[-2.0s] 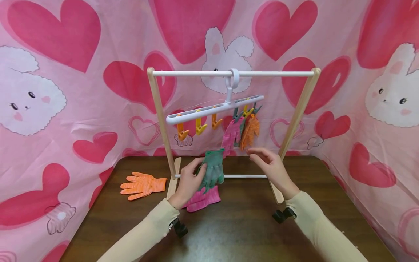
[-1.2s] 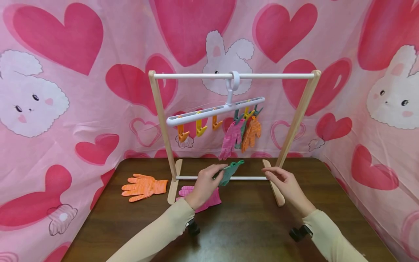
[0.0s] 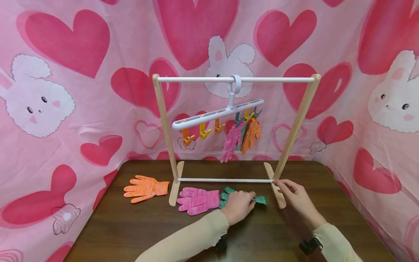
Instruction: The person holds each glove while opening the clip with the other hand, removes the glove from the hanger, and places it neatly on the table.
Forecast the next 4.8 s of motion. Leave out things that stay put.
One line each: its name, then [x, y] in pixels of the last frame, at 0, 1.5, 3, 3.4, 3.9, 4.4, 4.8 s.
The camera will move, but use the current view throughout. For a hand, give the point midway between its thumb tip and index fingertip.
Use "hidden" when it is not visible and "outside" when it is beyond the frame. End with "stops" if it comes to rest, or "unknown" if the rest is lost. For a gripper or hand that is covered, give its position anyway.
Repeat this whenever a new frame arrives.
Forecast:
left hand: [255, 203] [255, 208] [244, 180] [236, 166] [226, 144] [229, 136] [231, 135]
right hand: [278, 185] [278, 189] [265, 166] [261, 157] [258, 142] [254, 134] [250, 129]

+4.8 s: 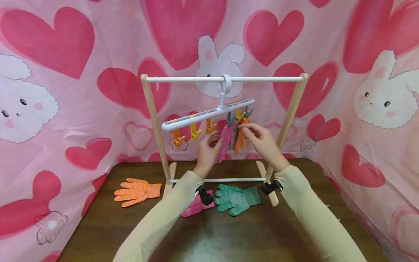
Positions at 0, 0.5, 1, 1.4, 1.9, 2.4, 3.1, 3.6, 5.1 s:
pink knit glove: [227, 140] [226, 143] [228, 147] [229, 149] [231, 149] [231, 150] [228, 153] [225, 157] [217, 170]
left hand: [223, 135] [223, 137] [225, 139] [225, 139] [225, 140] [226, 141] [223, 146] [219, 150] [212, 165]
right hand: [241, 128] [239, 122] [235, 118] [233, 116] [234, 116] [234, 116] [236, 115] [237, 117] [242, 149]

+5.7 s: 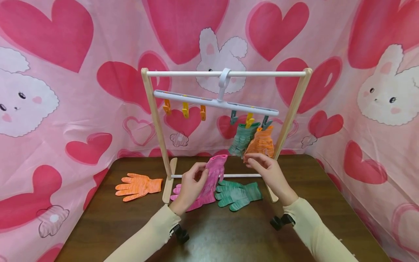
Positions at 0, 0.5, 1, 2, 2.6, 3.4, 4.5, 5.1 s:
pink knit glove: [213, 176] [210, 185] [207, 192] [199, 203] [194, 222] [195, 218] [196, 218] [197, 225]
left hand: [209, 170] [207, 179] [206, 191] [203, 211] [205, 235] [206, 228] [208, 225] [217, 194]
right hand: [248, 159] [250, 168] [250, 174] [247, 189] [247, 191] [246, 193] [248, 191] [250, 178]

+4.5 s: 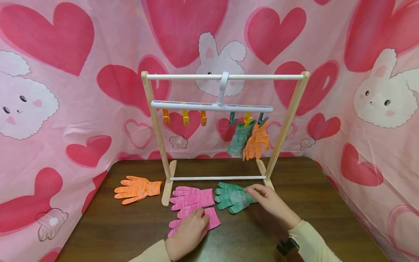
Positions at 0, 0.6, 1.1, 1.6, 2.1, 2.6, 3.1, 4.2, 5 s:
green knit glove: [240, 139] [240, 139] [240, 139] [240, 139] [240, 139] [239, 136] [240, 137] [245, 148] [241, 152]
left hand: [208, 227] [217, 196] [224, 173] [227, 152] [232, 139] [237, 132] [239, 132] [246, 140] [242, 143]
right hand: [247, 193] [249, 180] [254, 165] [254, 146] [252, 135] [251, 136] [252, 137] [253, 121] [250, 121]

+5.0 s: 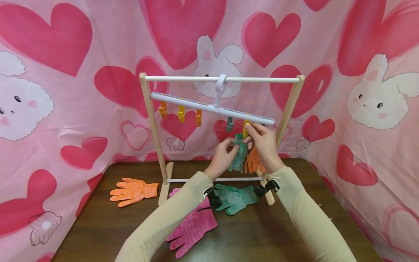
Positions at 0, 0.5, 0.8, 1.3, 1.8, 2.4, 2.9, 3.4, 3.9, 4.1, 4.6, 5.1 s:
green knit glove: [238, 154] [236, 159] [235, 163] [232, 167] [231, 173] [228, 180] [230, 186] [242, 198] [244, 223] [245, 225] [247, 222] [248, 221]
left hand: [240, 145] [236, 152] [234, 156] [231, 161] [230, 165] [227, 173] [233, 183] [244, 201] [256, 229] [258, 234] [255, 234] [255, 236]
right hand: [248, 122] [247, 123] [246, 123] [250, 126] [248, 135] [253, 150] [262, 161] [269, 169] stops

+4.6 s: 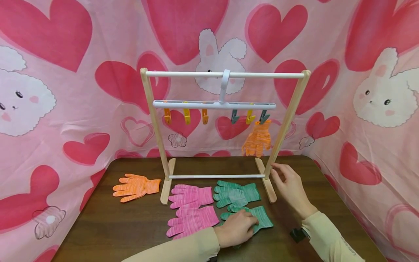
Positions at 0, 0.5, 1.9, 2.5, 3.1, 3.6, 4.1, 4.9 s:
orange knit glove: [258, 139] [258, 139] [258, 139] [258, 139] [258, 139] [259, 137] [262, 139] [266, 145]
left hand: [257, 231] [256, 233] [246, 160] [249, 145] [250, 137] [252, 134] [259, 137] [263, 141]
right hand: [273, 169] [271, 169] [269, 141] [271, 139] [273, 140] [274, 142] [275, 143] [280, 132]

